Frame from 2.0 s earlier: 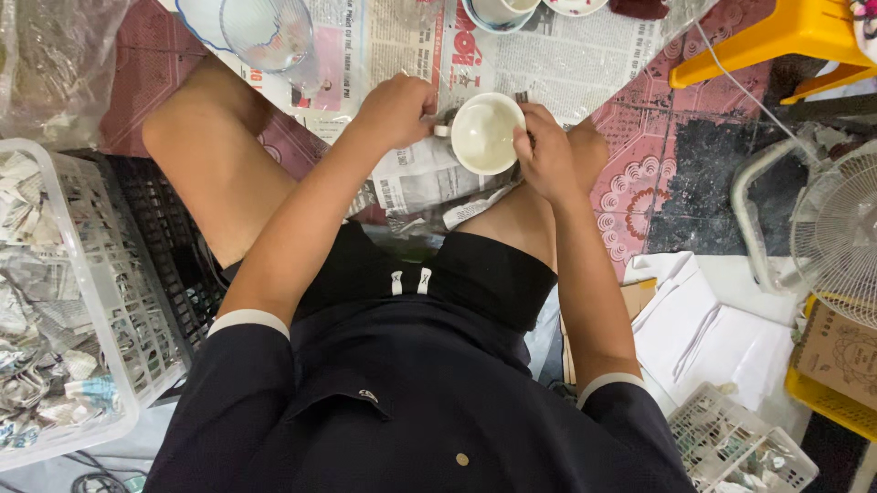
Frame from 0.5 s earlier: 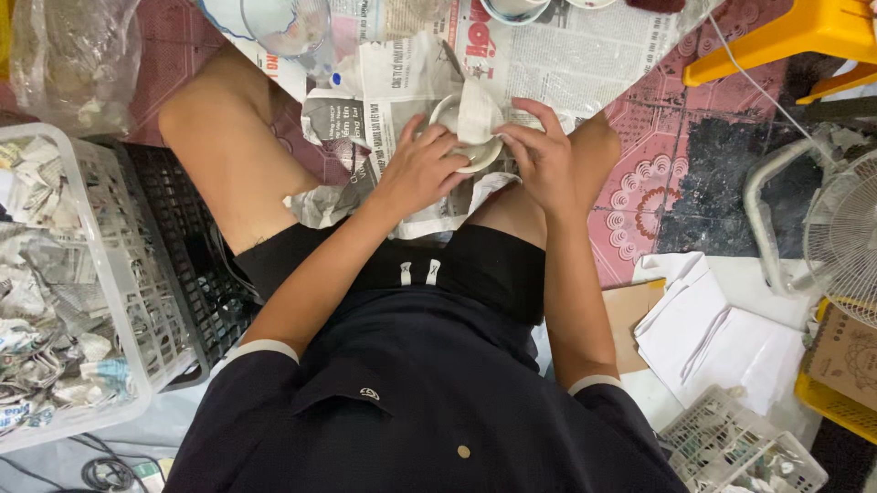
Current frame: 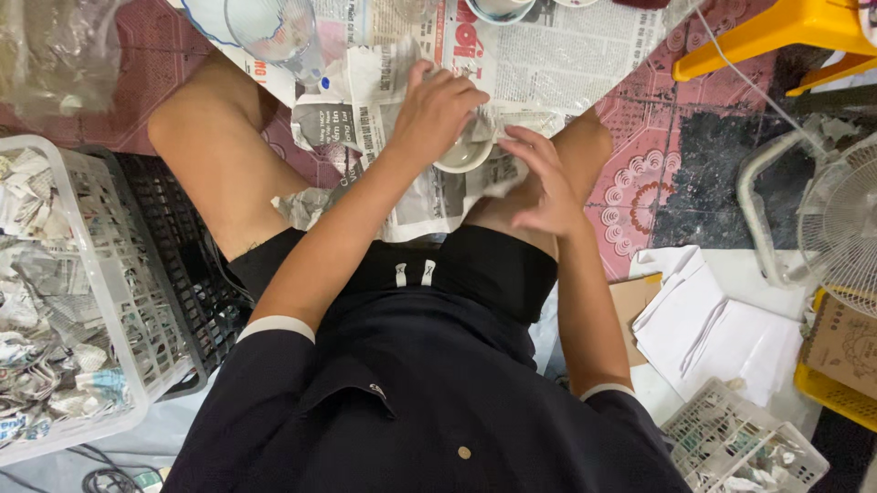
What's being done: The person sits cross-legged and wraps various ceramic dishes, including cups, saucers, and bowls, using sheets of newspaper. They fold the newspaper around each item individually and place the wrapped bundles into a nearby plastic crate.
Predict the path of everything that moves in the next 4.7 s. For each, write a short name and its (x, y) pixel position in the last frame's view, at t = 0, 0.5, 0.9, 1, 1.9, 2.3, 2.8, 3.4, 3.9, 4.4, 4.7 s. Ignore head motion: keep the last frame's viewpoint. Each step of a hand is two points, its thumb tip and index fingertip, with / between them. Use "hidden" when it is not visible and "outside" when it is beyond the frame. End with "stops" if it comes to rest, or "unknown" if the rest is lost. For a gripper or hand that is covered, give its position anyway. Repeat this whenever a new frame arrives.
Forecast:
torn newspaper sheet with black patch: (391, 130) (383, 136) (379, 124) (411, 127) (426, 112) (412, 103) (419, 107) (426, 107) (450, 117) stops
left hand: (471, 114)/(484, 99) (462, 101)/(480, 99) (437, 137)/(454, 106) (414, 157)/(425, 122) (460, 166)/(444, 150) (461, 163)/(448, 154) (369, 126)/(360, 111) (398, 95)/(396, 90) (426, 133)/(419, 122) (453, 161)/(442, 131) (456, 164)/(442, 133)
right hand: (501, 216)/(502, 146) (506, 158)/(511, 151) (470, 130)/(475, 108) (475, 131)/(478, 110) (473, 126)/(478, 111) (468, 162)/(473, 112) (456, 199)/(448, 135) (463, 185)/(444, 136) (465, 185)/(447, 138) (457, 186)/(462, 127) (447, 111)/(457, 49)

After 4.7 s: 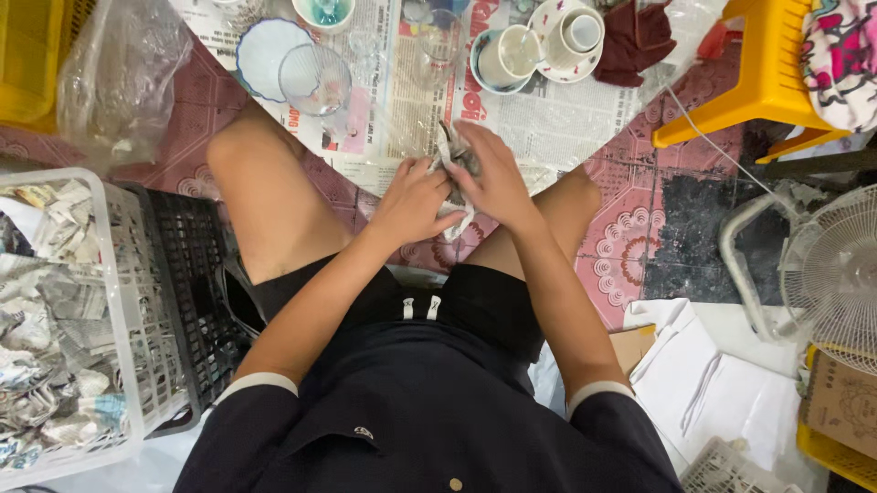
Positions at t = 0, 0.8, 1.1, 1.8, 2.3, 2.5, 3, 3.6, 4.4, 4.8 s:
torn newspaper sheet with black patch: (456, 178) (458, 179) (456, 186) (460, 188) (459, 192) (482, 140) outside outside (411, 16) (411, 16)
left hand: (460, 216)/(447, 191) (466, 219)/(457, 184) (459, 219)/(452, 195) (454, 226)/(441, 204) (438, 211)/(443, 171) (418, 200)/(416, 143) (438, 180)/(438, 159) (438, 182)/(432, 154) (354, 232)/(347, 204) (311, 311)/(314, 299)
right hand: (452, 172)/(460, 124) (451, 165)/(446, 149) (451, 162)/(449, 152) (471, 238)/(451, 182) (484, 221)/(467, 207) (500, 174)/(487, 147) outside outside (319, 194)/(294, 179) (343, 348)/(322, 341)

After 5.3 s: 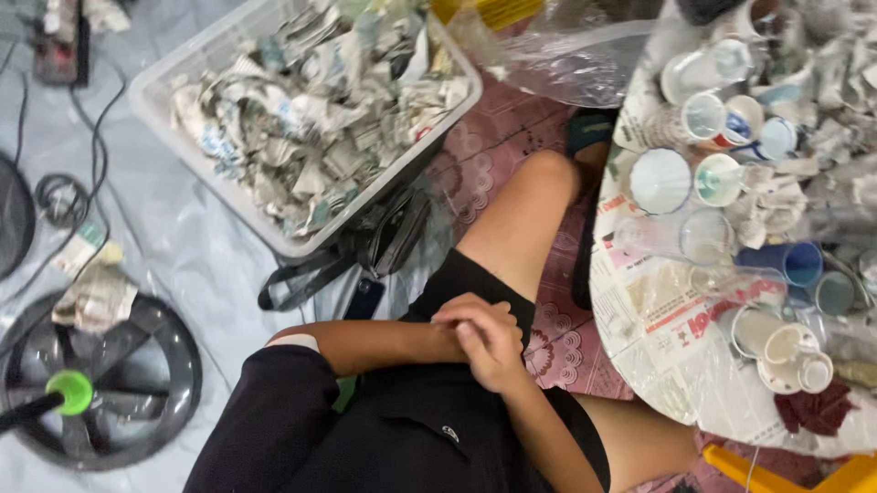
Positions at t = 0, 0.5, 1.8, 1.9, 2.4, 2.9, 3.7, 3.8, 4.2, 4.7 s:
newspaper sheet with blue lettering: hidden hidden hidden hidden hidden hidden (339, 133) (347, 116) (413, 178) (569, 348)
folded newspaper scrap: hidden hidden (355, 103) (340, 101) (292, 154) (318, 87) (340, 75) (343, 74) (354, 67) (354, 67)
left hand: (507, 341)/(500, 332) (507, 345)/(496, 339) (376, 136)/(366, 128) (357, 133)/(351, 124) (255, 163)/(234, 130) (318, 140)/(309, 122) (336, 127)/(326, 134) (328, 120)/(320, 130) (382, 158)/(378, 175) (581, 330)/(568, 325)
right hand: (461, 324)/(441, 314) (459, 313)/(440, 307) (427, 292)/(415, 283) (422, 294)/(411, 288) (479, 287)/(473, 276) (485, 308)/(476, 300) (438, 313)/(427, 303) (437, 314)/(426, 302) (462, 308)/(459, 284) (570, 372)/(573, 348)

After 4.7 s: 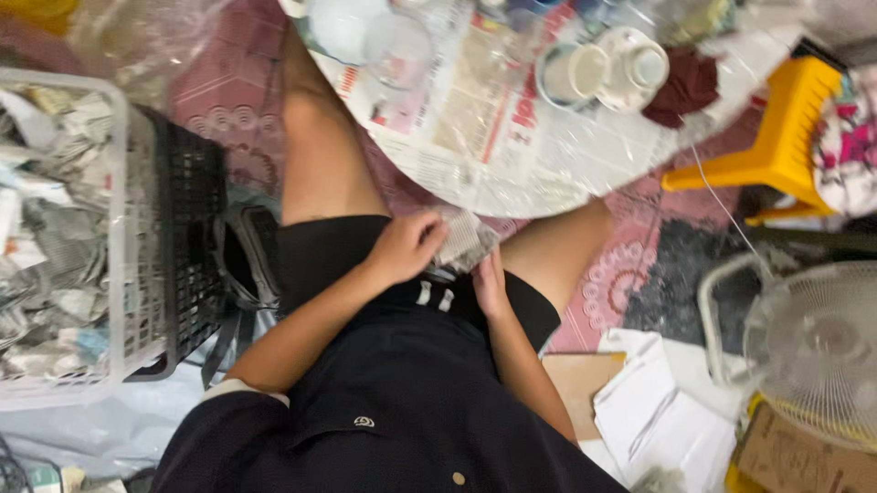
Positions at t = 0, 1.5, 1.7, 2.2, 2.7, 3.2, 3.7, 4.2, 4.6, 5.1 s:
newspaper sheet with blue lettering: (463, 242) (456, 228) (456, 221) (454, 230) (454, 226) (449, 220) (443, 237) (448, 232) (433, 230) (412, 259)
left hand: (445, 228)/(436, 230) (459, 238)/(454, 223) (443, 219)/(444, 223) (428, 204)/(431, 201) (424, 196)/(424, 192) (424, 198)/(425, 196) (429, 214)/(432, 214) (432, 217)/(432, 213) (402, 201)/(406, 203) (417, 206)/(412, 199)
right hand: (486, 257)/(479, 233) (475, 223)/(466, 218) (479, 227)/(469, 224) (502, 224)/(484, 205) (514, 216)/(491, 200) (483, 225)/(485, 210) (442, 237)/(452, 215) (445, 234)/(466, 201) (455, 251)/(465, 216) (431, 292)/(461, 241)

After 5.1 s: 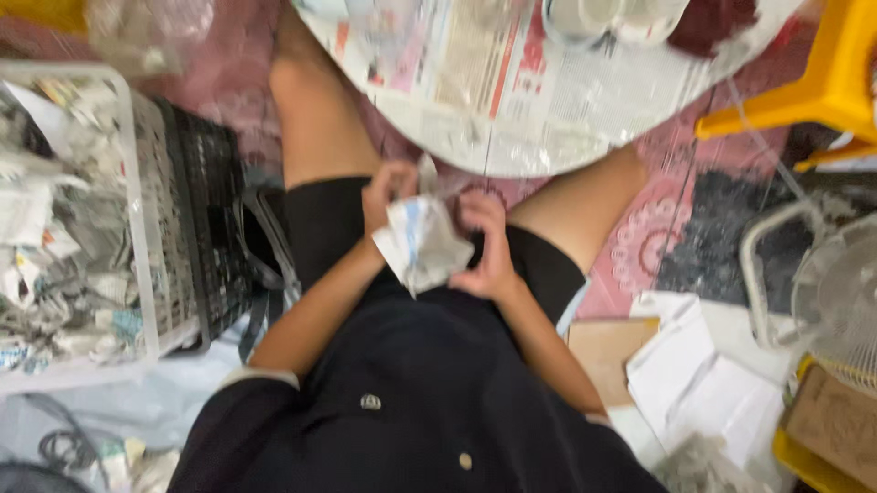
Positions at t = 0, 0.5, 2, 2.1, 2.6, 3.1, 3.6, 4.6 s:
newspaper sheet with blue lettering: (422, 240) (408, 228) (491, 144) (496, 142) (487, 132) (474, 132) (473, 130) (495, 126)
left hand: (420, 183)/(414, 176) (435, 159)/(432, 152) (483, 150)/(486, 113) (494, 157)/(483, 121) (486, 155)/(489, 120) (463, 150)/(451, 99) (480, 166)/(479, 113) (480, 162)/(482, 108)
right hand: (443, 274)/(469, 217) (442, 259)/(449, 253) (524, 178)/(539, 160) (538, 165)/(567, 148) (476, 162)/(477, 159) (495, 144)/(517, 101) (498, 136)/(524, 97) (308, 86)/(332, 37)

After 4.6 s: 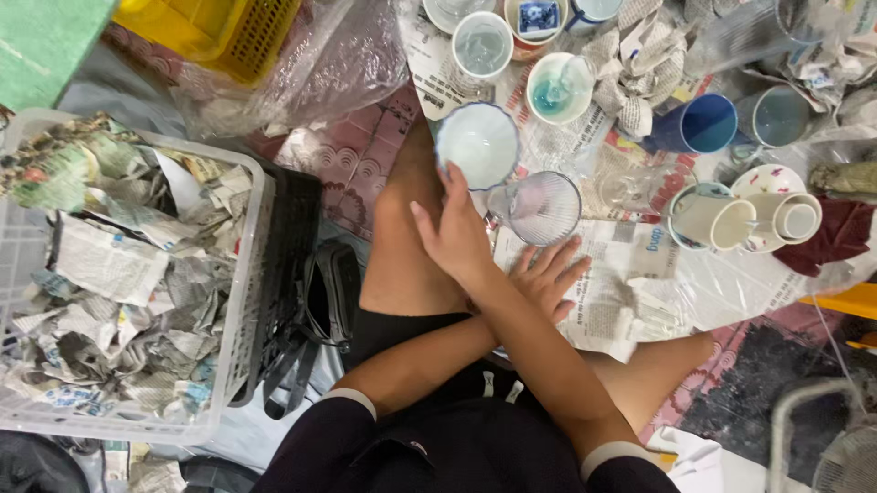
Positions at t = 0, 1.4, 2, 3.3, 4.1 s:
newspaper sheet with blue lettering: (596, 281) (577, 288) (566, 280) (573, 280) (570, 287)
scalloped bowl with blue rim: (477, 145) (617, 300) (629, 301) (622, 294) (606, 286)
left hand: (569, 307)/(587, 259) (574, 333)/(585, 322) (568, 319)/(587, 316) (598, 338)/(605, 303) (570, 316)/(598, 303)
right hand: (418, 207)/(455, 164) (604, 310)/(614, 300) (603, 321)/(614, 306) (640, 277)/(649, 261) (620, 286)/(629, 282)

